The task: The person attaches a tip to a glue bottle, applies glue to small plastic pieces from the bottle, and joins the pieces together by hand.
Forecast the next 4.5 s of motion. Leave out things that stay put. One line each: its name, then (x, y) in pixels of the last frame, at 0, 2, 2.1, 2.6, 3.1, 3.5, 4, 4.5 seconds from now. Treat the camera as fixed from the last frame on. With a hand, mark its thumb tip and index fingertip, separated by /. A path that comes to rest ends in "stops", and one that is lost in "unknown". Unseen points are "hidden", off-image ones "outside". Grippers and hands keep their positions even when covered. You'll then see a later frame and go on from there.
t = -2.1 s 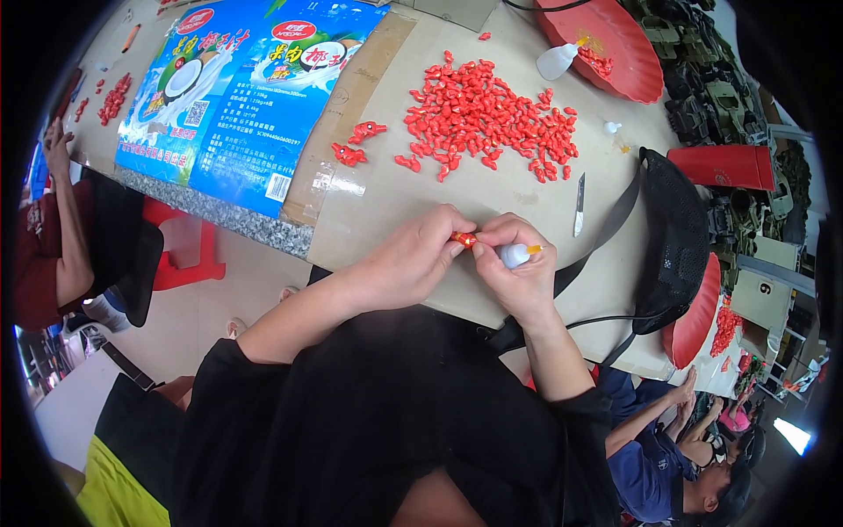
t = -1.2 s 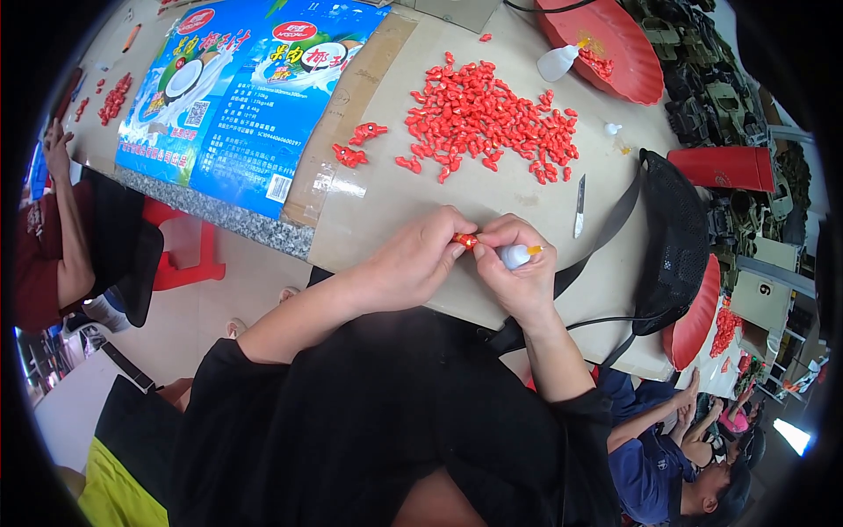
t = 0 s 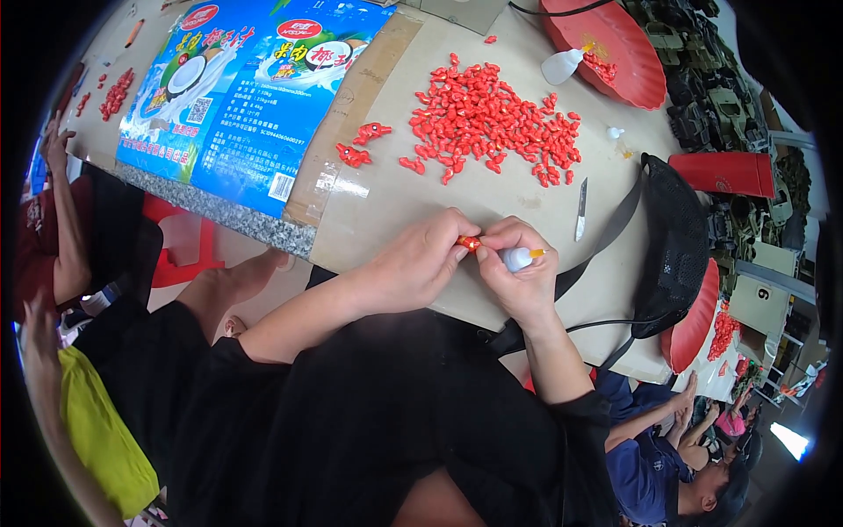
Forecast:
left hand: (462, 251)/(471, 234) (461, 250)/(470, 232) (463, 251)/(471, 234) (456, 246)/(464, 227) (457, 242)/(463, 216) stops
right hand: (482, 254)/(487, 249) (481, 252)/(486, 248) (482, 252)/(485, 248) (482, 249)/(486, 236) (481, 247)/(484, 232) (479, 253)/(484, 235) (475, 258)/(482, 237) (477, 253)/(482, 230)

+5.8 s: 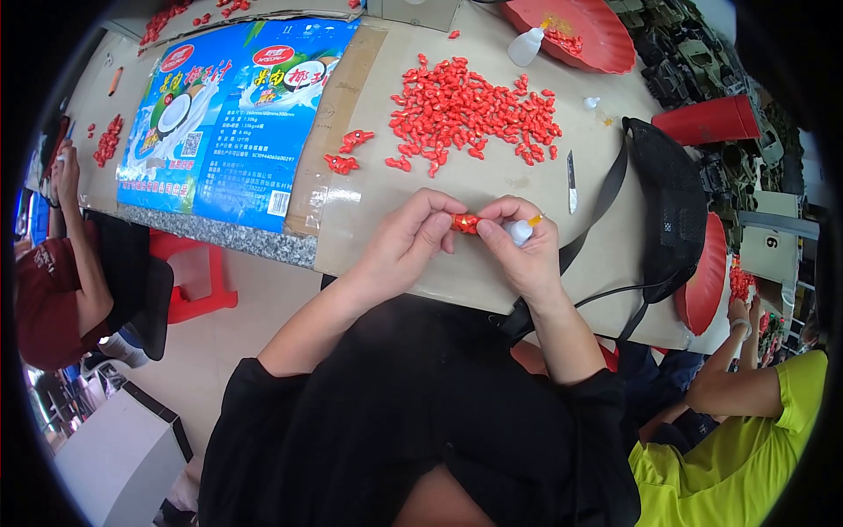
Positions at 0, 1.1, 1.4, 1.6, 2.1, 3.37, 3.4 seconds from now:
white glue bottle with yellow tip: (520, 231) (508, 234) (544, 210) (537, 207) (533, 201) (547, 205) (547, 207)
red plastic toy figure: (465, 224) (455, 228) (584, 94) hidden hidden hidden hidden
red plastic toy figure: (341, 163) (341, 163) (341, 163) (341, 163) (341, 163) (457, 199) (459, 201)
left hand: (451, 225)/(459, 215) (455, 240)/(455, 221) (572, 100)/(575, 90) (582, 53)/(583, 50) (325, 164)/(327, 139) (453, 214)/(461, 187) (453, 216)/(461, 189)
right hand: (482, 227)/(482, 217) (474, 239)/(475, 233) (531, 218)/(542, 191) (526, 213)/(544, 184) (536, 212)/(543, 174) (563, 207)/(551, 187) (563, 209)/(551, 189)

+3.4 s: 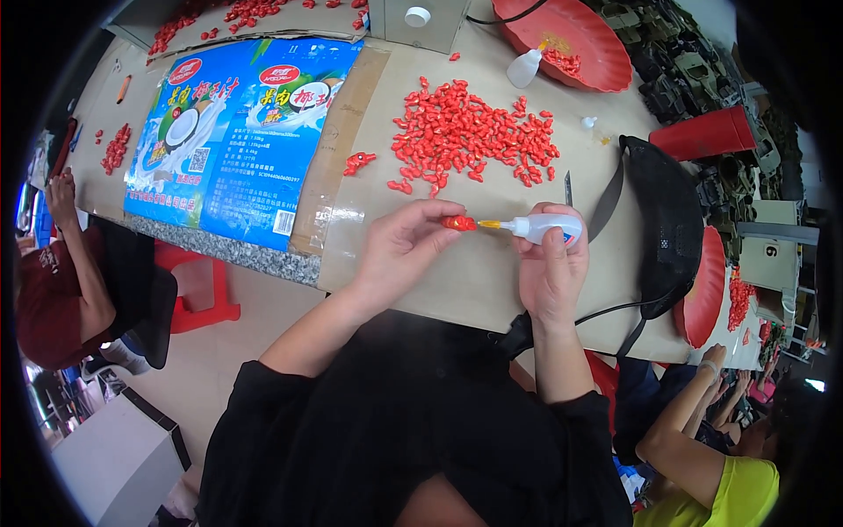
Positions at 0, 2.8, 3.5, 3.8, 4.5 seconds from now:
right hand: (559, 230)/(548, 210) (534, 243)/(542, 222) (546, 238)/(548, 220) stops

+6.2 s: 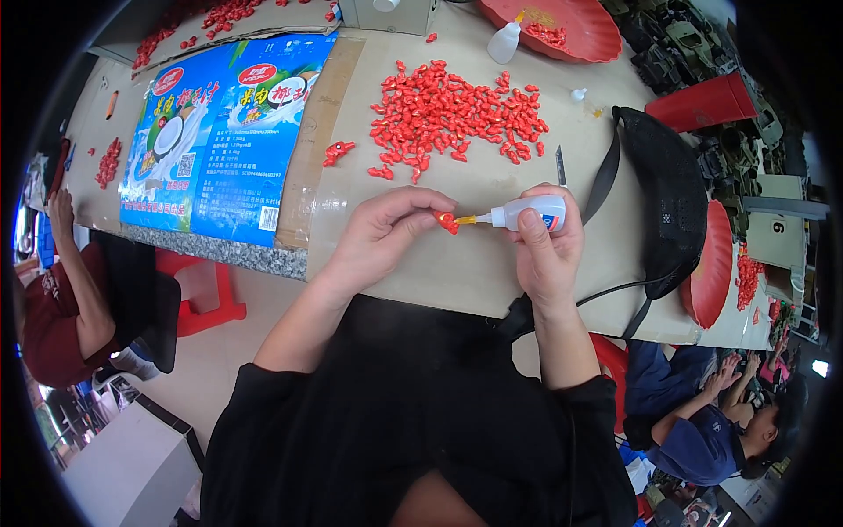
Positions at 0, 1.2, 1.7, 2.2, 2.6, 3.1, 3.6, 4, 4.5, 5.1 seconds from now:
white glue bottle with yellow tip: (528, 213) (517, 200) (518, 201) (520, 204) (544, 189) (531, 179) (495, 161) (527, 183) (533, 212) (521, 235)
red plastic toy figure: (447, 221) (431, 198) (432, 200) (430, 199) (429, 198) (427, 192) (433, 200) (438, 204) (452, 214) (450, 221)
small red plastic piece: hidden hidden hidden hidden hidden hidden (465, 155) (486, 174) (487, 203) (466, 222)
left hand: (434, 221)/(451, 208) (435, 222)/(421, 199) (434, 223)/(424, 200) unknown
right hand: (529, 216)/(530, 196) (528, 198)/(519, 186) (524, 200)/(520, 187) (522, 202)/(523, 189) (553, 193)/(548, 176) (542, 174)/(531, 156) (473, 166)/(483, 155) (495, 176)/(496, 172) (498, 209)/(495, 198) (474, 230)/(477, 221)

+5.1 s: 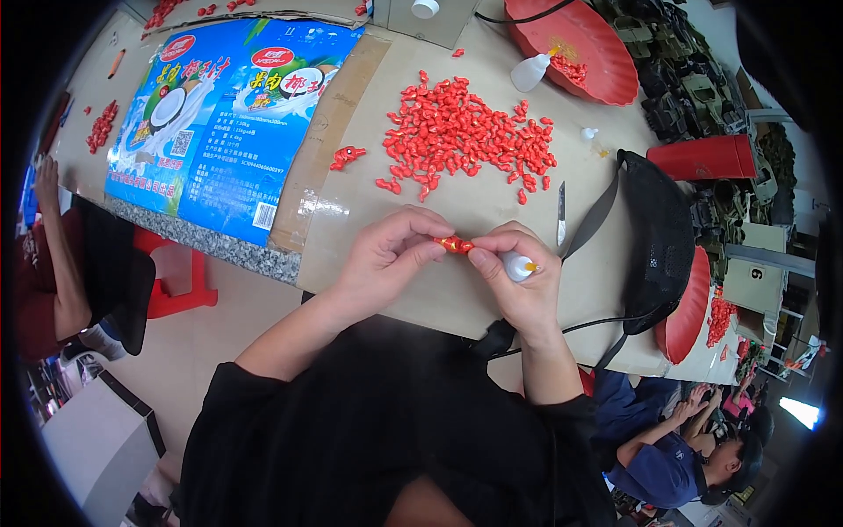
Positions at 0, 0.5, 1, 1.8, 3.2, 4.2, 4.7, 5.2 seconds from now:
white glue bottle with yellow tip: (519, 266) (513, 267) (509, 269) (498, 269) stops

